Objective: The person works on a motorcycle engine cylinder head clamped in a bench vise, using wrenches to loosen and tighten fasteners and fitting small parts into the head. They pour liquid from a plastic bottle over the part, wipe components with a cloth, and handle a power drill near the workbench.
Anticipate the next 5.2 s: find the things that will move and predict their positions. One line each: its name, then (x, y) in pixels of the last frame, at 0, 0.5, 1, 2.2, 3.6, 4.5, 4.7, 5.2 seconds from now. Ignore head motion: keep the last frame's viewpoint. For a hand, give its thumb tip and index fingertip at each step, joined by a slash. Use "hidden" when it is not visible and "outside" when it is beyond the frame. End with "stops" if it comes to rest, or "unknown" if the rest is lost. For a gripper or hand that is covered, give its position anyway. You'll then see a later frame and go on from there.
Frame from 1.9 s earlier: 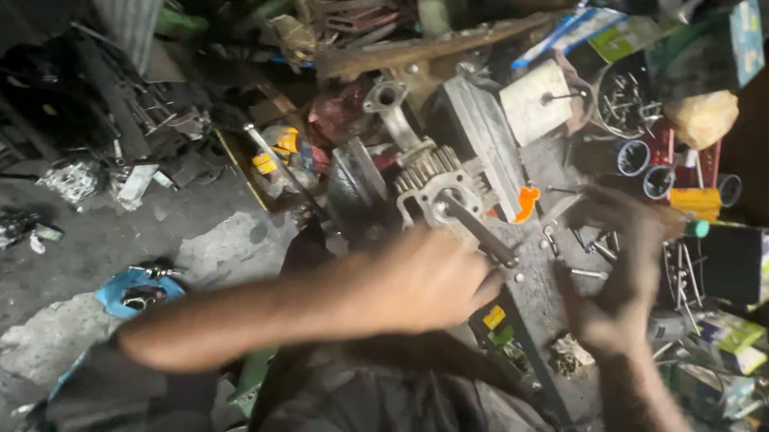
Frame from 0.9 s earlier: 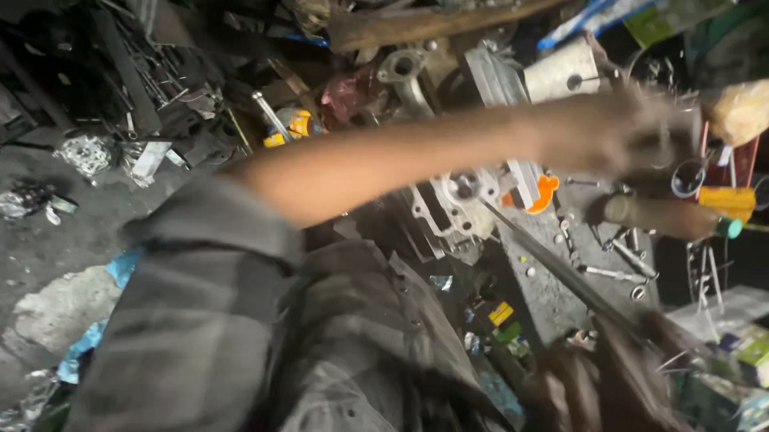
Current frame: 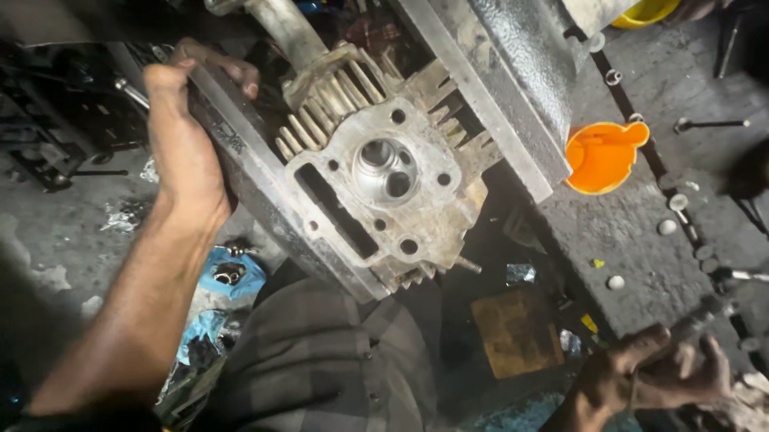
steel T-handle valve seat cutting tool: (685, 332) (634, 340) (598, 345) (534, 390) (442, 361) (483, 300) (500, 429) (490, 289)
leopard-print rag: (747, 402) hidden hidden (718, 384) hidden hidden hidden hidden
small silver cutter head: (722, 308) hidden hidden (556, 395) hidden hidden hidden hidden
left hand: (179, 62)/(225, 82) (166, 74)/(206, 81) (180, 104)/(159, 85) (514, 400)/(529, 380) (471, 368)/(469, 317) (490, 288)/(483, 281) outside (501, 287)/(498, 266)

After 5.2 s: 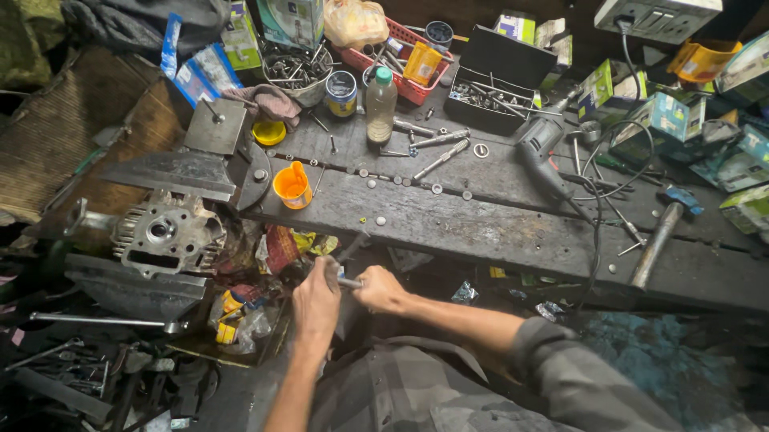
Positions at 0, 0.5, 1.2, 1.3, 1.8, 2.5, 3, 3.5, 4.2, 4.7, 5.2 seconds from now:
steel T-handle valve seat cutting tool: (347, 283) (348, 335) (338, 311) (323, 334) (330, 354) (329, 325) (328, 318) (356, 286) (455, 231) (428, 209) (402, 195)
leopard-print rag: hidden hidden hidden (369, 282) (445, 177) stops
small silver cutter head: hidden hidden hidden hidden (351, 346) (351, 327) (367, 313) (380, 301) (474, 247) (451, 217) hidden
left hand: (336, 271)/(331, 265) (333, 331)/(332, 306) (324, 304)/(323, 322) (332, 328)/(329, 336) (307, 340)/(302, 356) (313, 293)/(301, 316) (316, 285)/(303, 306) (349, 253)/(332, 271) (450, 196)/(434, 213) (417, 181)/(403, 200) (383, 179)/(383, 192)
right hand: (359, 294)/(363, 300) (360, 348)/(364, 347) (352, 310)/(352, 301) (347, 328)/(344, 315) (370, 290)/(371, 278) (361, 345)/(375, 341) (350, 327)/(350, 338) (380, 311)/(379, 300) (474, 261)/(483, 234) (454, 216)/(452, 225) (467, 121)/(474, 119)

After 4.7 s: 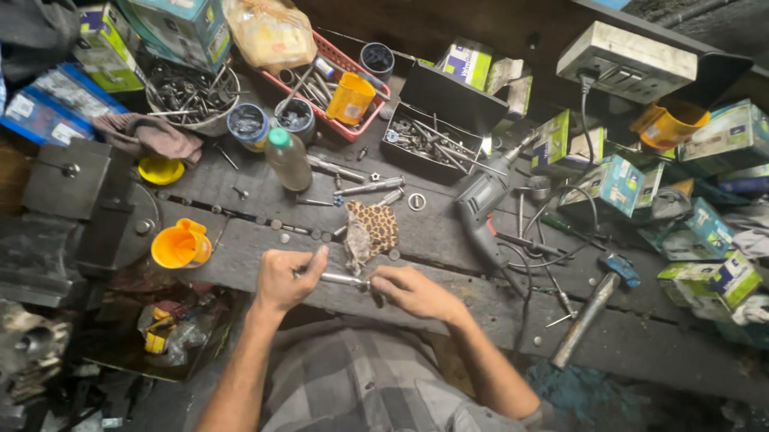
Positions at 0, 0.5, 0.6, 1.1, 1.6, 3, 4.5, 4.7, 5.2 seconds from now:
steel T-handle valve seat cutting tool: (340, 278) (311, 259) (309, 262) (295, 273) (275, 257) (289, 346) outside outside outside
small blue cutter head: (339, 200) (339, 200) (339, 200) (347, 197) (357, 193) (322, 325) outside outside outside
left hand: (325, 251)/(309, 269) (288, 242)/(291, 253) (287, 243)/(294, 253) (269, 258)/(287, 269) (284, 265)/(281, 248) (300, 357)/(296, 342) outside outside outside
right hand: (370, 286)/(370, 290) (400, 170)/(410, 164) (412, 144)/(427, 130) (358, 211)/(336, 199) (359, 203)/(361, 193) (331, 324)/(327, 313) outside outside (244, 389)/outside

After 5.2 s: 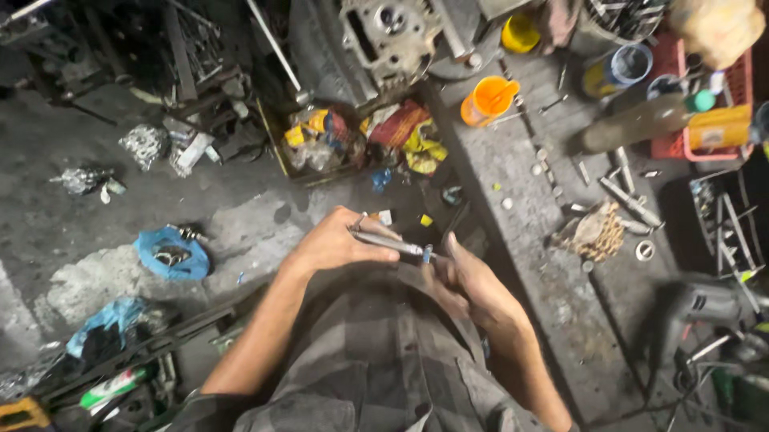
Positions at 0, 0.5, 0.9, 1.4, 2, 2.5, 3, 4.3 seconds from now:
steel T-handle valve seat cutting tool: (388, 242) (421, 229) (398, 203) (401, 113) (469, 75) (436, 94) (415, 62) (398, 20)
small blue cutter head: (427, 253) (459, 241) (437, 212) (418, 74) (443, 53) (413, 58) (400, 42) outside
left hand: (392, 260)/(397, 243) (426, 245)/(430, 226) (404, 215)/(407, 197) (400, 172)/(392, 104) (319, 117)/(328, 104) (262, 31)/(260, 25) (322, 19)/outside (364, 106)/(361, 125)
right hand: (450, 236)/(436, 282) (480, 221)/(463, 268) (474, 191)/(445, 229) (387, 166)/(399, 119) (463, 86)/(464, 45) (439, 112)/(425, 73) (433, 77)/(402, 35) (454, 23)/outside

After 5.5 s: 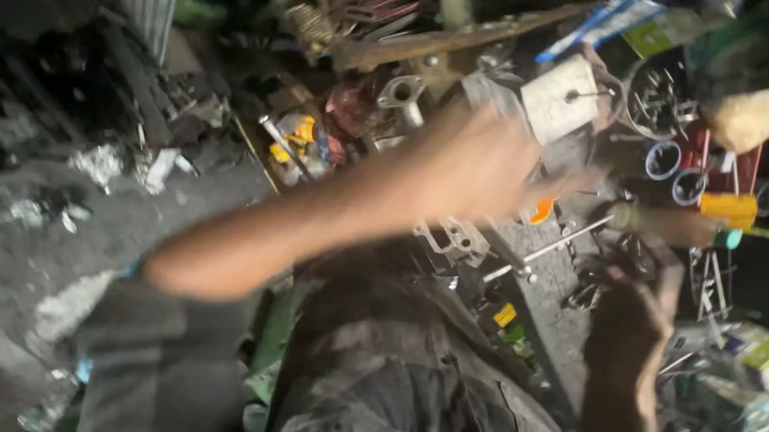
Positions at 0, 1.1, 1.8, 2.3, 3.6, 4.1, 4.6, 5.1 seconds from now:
steel T-handle valve seat cutting tool: (505, 252) (501, 247) (461, 272) (497, 250) (488, 242) (471, 228) (506, 269) (474, 227)
left hand: (584, 183)/(585, 119) (623, 226)/(620, 199) (417, 318)/(416, 242) (618, 234)/(596, 210) (710, 216)/(651, 211) (424, 320)/(432, 298) (634, 303)/(621, 278) (432, 311)/(399, 310)
right hand: (618, 263)/(636, 229) (508, 263)/(493, 227) (472, 278)/(489, 248) (523, 262)/(488, 241) (554, 252)/(550, 220) (484, 279)/(456, 229) (509, 249)/(484, 243) (497, 279)/(486, 238)

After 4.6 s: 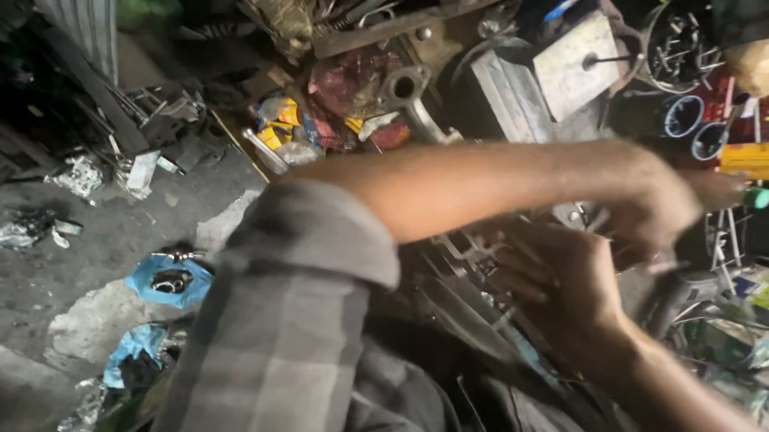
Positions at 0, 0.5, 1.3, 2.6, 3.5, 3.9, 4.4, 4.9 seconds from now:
steel T-handle valve seat cutting tool: (529, 254) (500, 227) (534, 246) (582, 269) (518, 265) (515, 260) (491, 227) (521, 237)
small blue cutter head: (478, 200) (477, 200) hidden (599, 255) (500, 247) (496, 224) (473, 203) hidden
left hand: (668, 278)/(649, 249) (465, 322)/(427, 320) (619, 285)/(625, 278) (349, 171)/(328, 160) (358, 154)/(335, 147) (392, 294)/(384, 284) (504, 382)/(506, 350) (722, 232)/(721, 214)
right hand: (533, 237)/(505, 231) (529, 277)/(515, 238) (540, 226)/(512, 208) (565, 270)/(562, 268) (524, 282)/(531, 264) (530, 288)/(514, 234) (512, 291)/(462, 214) (509, 259)/(527, 241)

